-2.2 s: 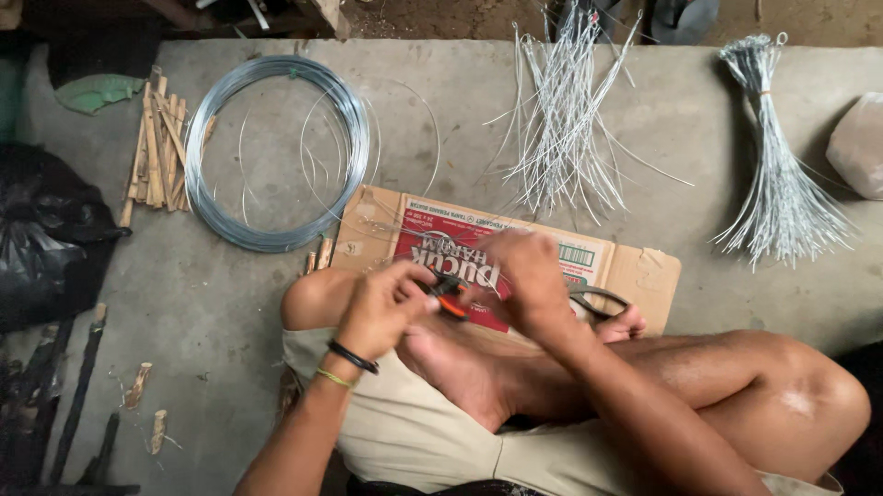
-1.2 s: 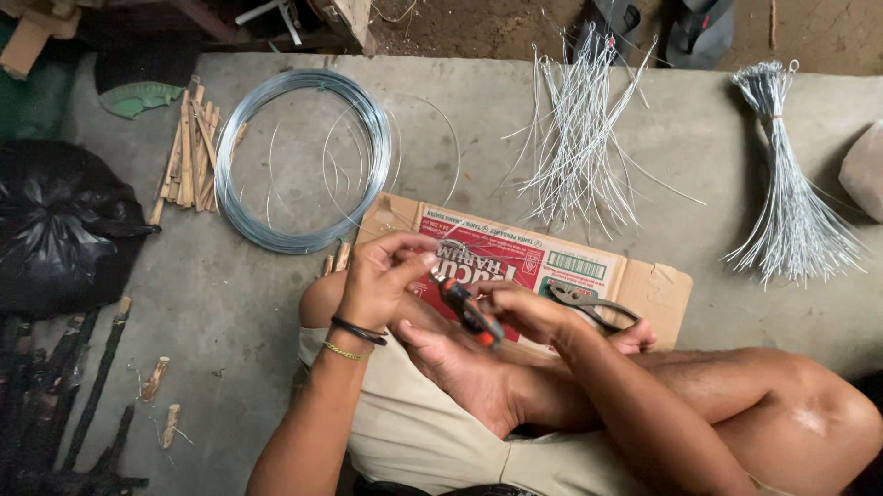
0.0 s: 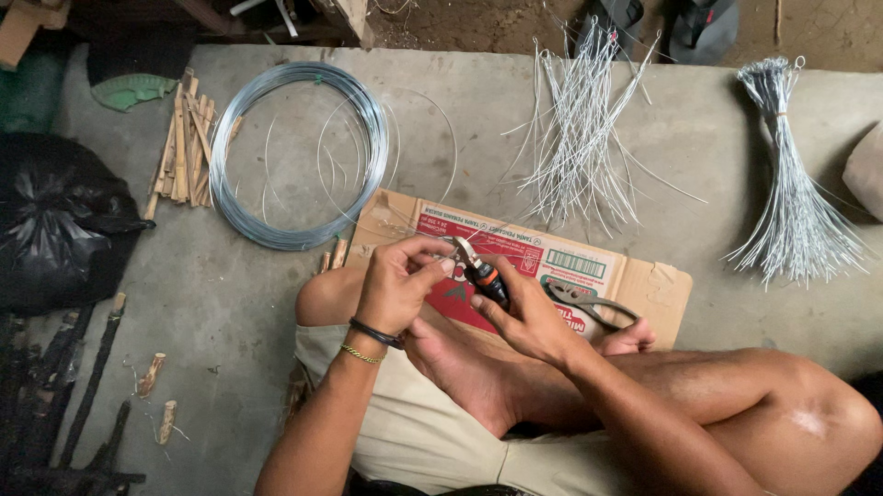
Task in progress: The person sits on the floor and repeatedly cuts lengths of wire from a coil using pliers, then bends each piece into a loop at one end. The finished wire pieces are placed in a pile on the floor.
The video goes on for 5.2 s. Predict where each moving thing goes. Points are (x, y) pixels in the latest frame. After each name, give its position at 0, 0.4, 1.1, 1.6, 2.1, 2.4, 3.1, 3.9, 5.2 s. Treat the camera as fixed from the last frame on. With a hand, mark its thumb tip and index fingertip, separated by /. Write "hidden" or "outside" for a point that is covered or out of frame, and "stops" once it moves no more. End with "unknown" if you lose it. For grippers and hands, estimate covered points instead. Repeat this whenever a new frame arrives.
orange and black wire cutters: (483, 276) (484, 280) (467, 317) (465, 306) (463, 293) stops
thin looped wire piece: (472, 238) (474, 246) (466, 205) (460, 175) (560, 142) (623, 122) stops
long thin wire strands: hidden hidden hidden hidden hidden hidden (419, 223) (212, 117) (134, 8)
left hand: (449, 264)/(453, 250) (454, 272)/(457, 256) (456, 282)/(460, 278) (523, 320)/(529, 315) (387, 208)/(382, 202) (388, 222)/(384, 214) (353, 209)/(349, 205) (131, 155)/(93, 154) (223, 170)/(205, 147)
right hand: (472, 302)/(475, 262) (468, 301)/(476, 267) (468, 298)/(466, 287) (510, 279)/(492, 256) (604, 192)/(611, 160) (561, 207)/(567, 184) (497, 188)/(499, 178) (580, 221)/(566, 196) (623, 254)/(627, 227)

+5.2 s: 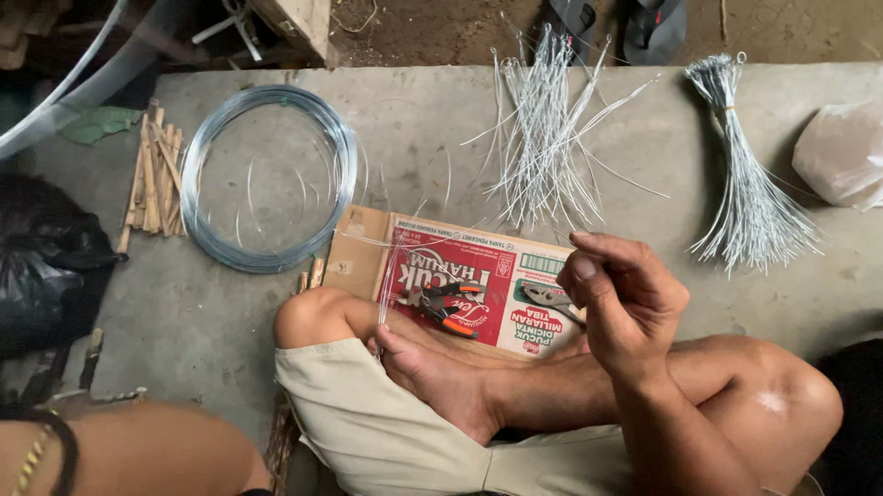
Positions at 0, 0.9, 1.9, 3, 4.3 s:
long thin wire strands: (76, 76) (546, 261) (524, 263) (555, 285) (524, 306)
left hand: (173, 214)/(152, 195) (523, 295)/(521, 248) (520, 276)/(511, 267) (546, 334)/(554, 299) (522, 312)/(506, 298)
right hand: (584, 265)/(583, 239) (580, 282)/(574, 271) (511, 302)/(533, 264) (566, 292)/(573, 286) (535, 317)/(540, 312)

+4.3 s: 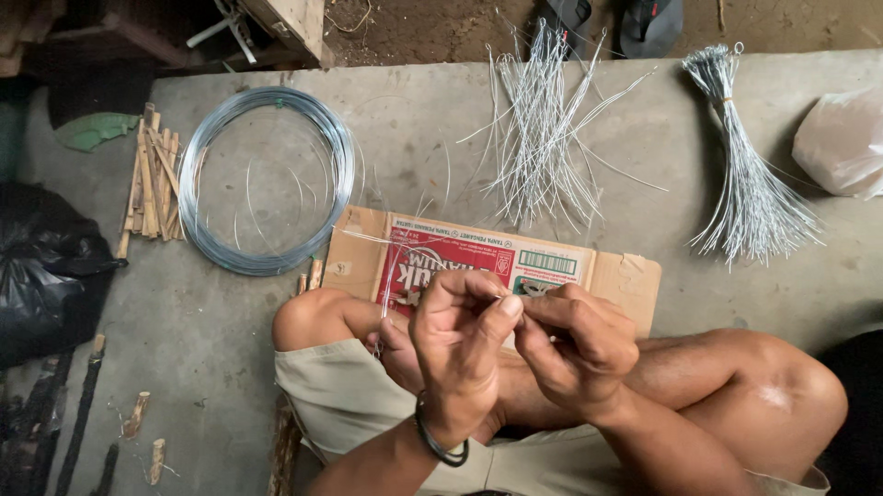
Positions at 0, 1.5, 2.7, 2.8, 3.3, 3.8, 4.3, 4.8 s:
long thin wire strands: (513, 299) (519, 325) (524, 309) (521, 307) (512, 340) (506, 314) (506, 332) (502, 312)
left hand: (511, 305)/(494, 292) (518, 335)/(513, 326) (526, 319)/(519, 313) (519, 315)/(515, 310) (517, 343)/(513, 325) (505, 321)/(493, 319) (518, 349)/(507, 321) (495, 313)/(488, 313)
right hand: (525, 310)/(529, 304) (534, 326)/(542, 320) (533, 319)/(547, 314) (525, 319)/(537, 315) (537, 344)/(533, 348) (521, 328)/(524, 315) (530, 333)/(532, 335) (507, 328)/(511, 319)

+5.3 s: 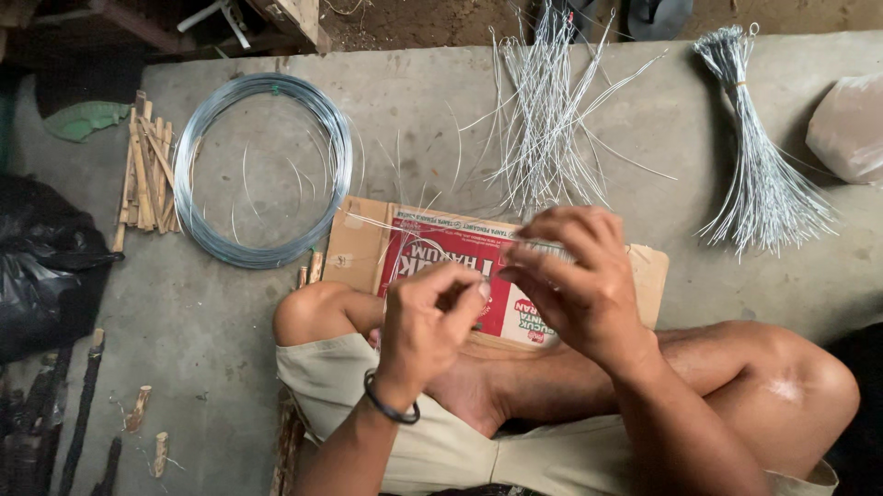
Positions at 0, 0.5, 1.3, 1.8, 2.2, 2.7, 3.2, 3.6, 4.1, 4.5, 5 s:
grey metal pliers: hidden hidden (519, 283) (498, 265) (496, 266) (505, 273) (507, 286) (505, 297) (507, 289) (513, 297) (525, 295)
long thin wire strands: (490, 269) (450, 225) (461, 236) (480, 243) (487, 244) (494, 270) (517, 268) (519, 279) (518, 274) (525, 272) (539, 274)
left hand: (477, 284)/(476, 281) (438, 238)/(439, 242) (451, 241)/(451, 247) (470, 245)/(468, 255) (474, 251)/(470, 258) (483, 268)/(493, 279) (480, 285)/(485, 302) (487, 300)/(486, 317) (484, 299)/(489, 316) (492, 298)/(506, 311) (506, 300)/(518, 316)
right hand: (516, 275)/(517, 251) (555, 304)/(550, 262) (521, 256)/(509, 249) (487, 282)/(493, 229) (494, 281)/(495, 237) (501, 285)/(503, 249) (505, 287)/(496, 254) (500, 297)/(497, 269) (499, 293)/(493, 259) (496, 306)/(507, 266) (502, 309)/(517, 262)

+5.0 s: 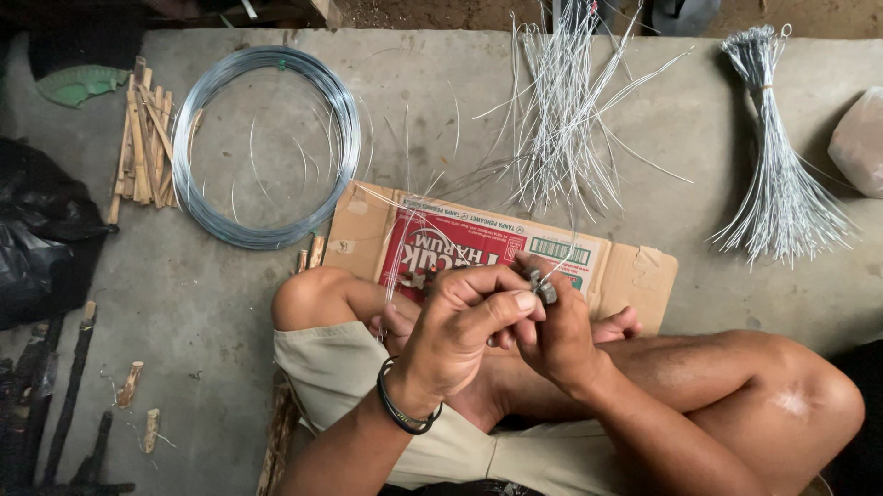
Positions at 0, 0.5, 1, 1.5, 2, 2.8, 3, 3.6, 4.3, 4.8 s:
grey metal pliers: (542, 292) (552, 308) (548, 316) (549, 323) (537, 307) (529, 296) (528, 295) (523, 288) (533, 297) (537, 299)
long thin wire strands: (555, 270) (562, 294) (568, 296) (573, 300) (549, 283) (531, 266) (531, 265) (514, 268) (539, 275) (543, 277)
left hand: (521, 296)/(533, 313) (532, 315)/(544, 335) (531, 333)/(530, 346) (533, 340)/(526, 348) (523, 316)/(513, 315) (508, 297)/(499, 296) (506, 295)/(496, 294) (502, 288)/(496, 285) (516, 294)/(511, 301) (525, 298)/(522, 306)
right hand: (512, 304)/(531, 257) (512, 312)/(542, 268) (508, 325)/(535, 266) (506, 323)/(535, 279) (522, 299)/(525, 279) (514, 307)/(515, 273) (515, 305)/(516, 275) (511, 306)/(518, 276) (514, 297)/(514, 272) (519, 297)/(527, 279)

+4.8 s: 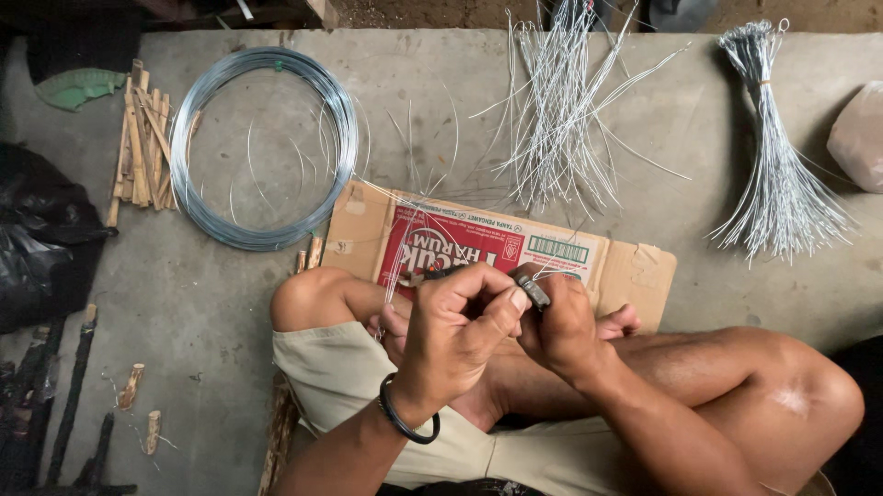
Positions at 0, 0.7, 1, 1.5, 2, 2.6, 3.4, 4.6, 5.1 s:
grey metal pliers: (534, 296) (559, 268) stops
long thin wire strands: (539, 274) (491, 241) (511, 275) (516, 273) (512, 284) (473, 277) (289, 386) (406, 311) (435, 288)
left hand: (521, 296)/(518, 304) (473, 256)/(469, 265) (491, 281)/(486, 290) (502, 275)/(502, 265) (506, 287)/(506, 275) (441, 260)/(443, 257) (48, 429)/(75, 434) (332, 327)/(333, 307) (405, 288)/(409, 292)
right hand: (516, 294)/(524, 277) (520, 282)/(523, 266) (527, 283)/(534, 247) (531, 282)/(521, 276) (525, 302)/(501, 298) (488, 290)/(474, 290) (461, 342)/(444, 334) (427, 319)/(418, 308) (435, 288)/(428, 276)

